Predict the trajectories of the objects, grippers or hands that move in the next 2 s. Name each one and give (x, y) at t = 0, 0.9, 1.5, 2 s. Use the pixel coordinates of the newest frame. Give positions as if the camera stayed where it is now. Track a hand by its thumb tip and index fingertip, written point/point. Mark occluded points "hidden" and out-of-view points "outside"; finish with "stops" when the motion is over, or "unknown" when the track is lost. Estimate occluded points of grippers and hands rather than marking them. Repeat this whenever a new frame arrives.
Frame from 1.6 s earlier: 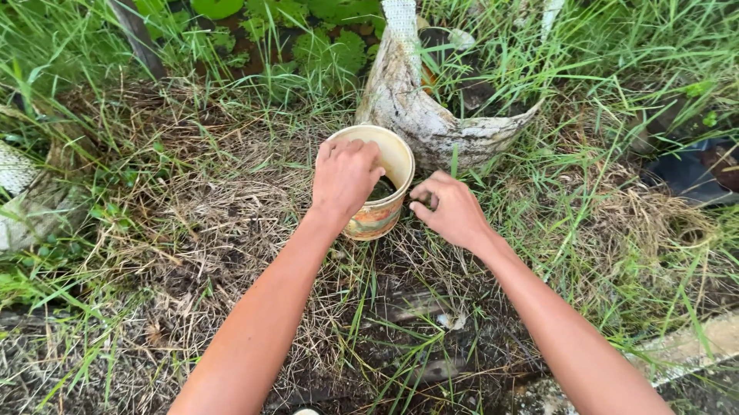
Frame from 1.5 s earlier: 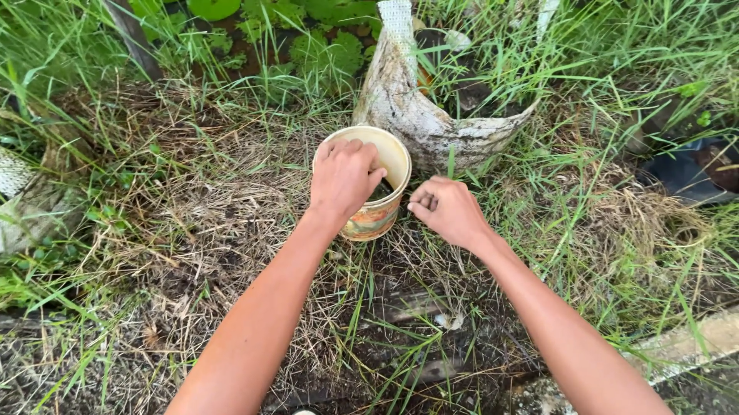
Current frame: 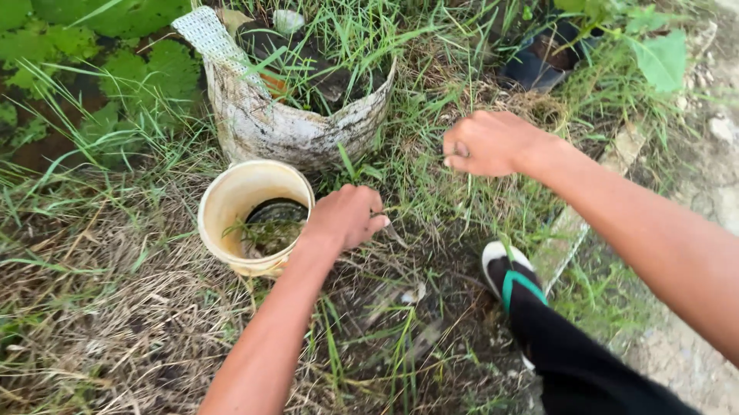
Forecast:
left hand: (383, 223)/(376, 211) (380, 158)/(356, 161) (394, 127)/(375, 134) (367, 101)/(359, 97)
right hand: (453, 161)/(455, 160) (411, 111)/(408, 113) (413, 107)/(412, 107) (426, 115)/(429, 117)

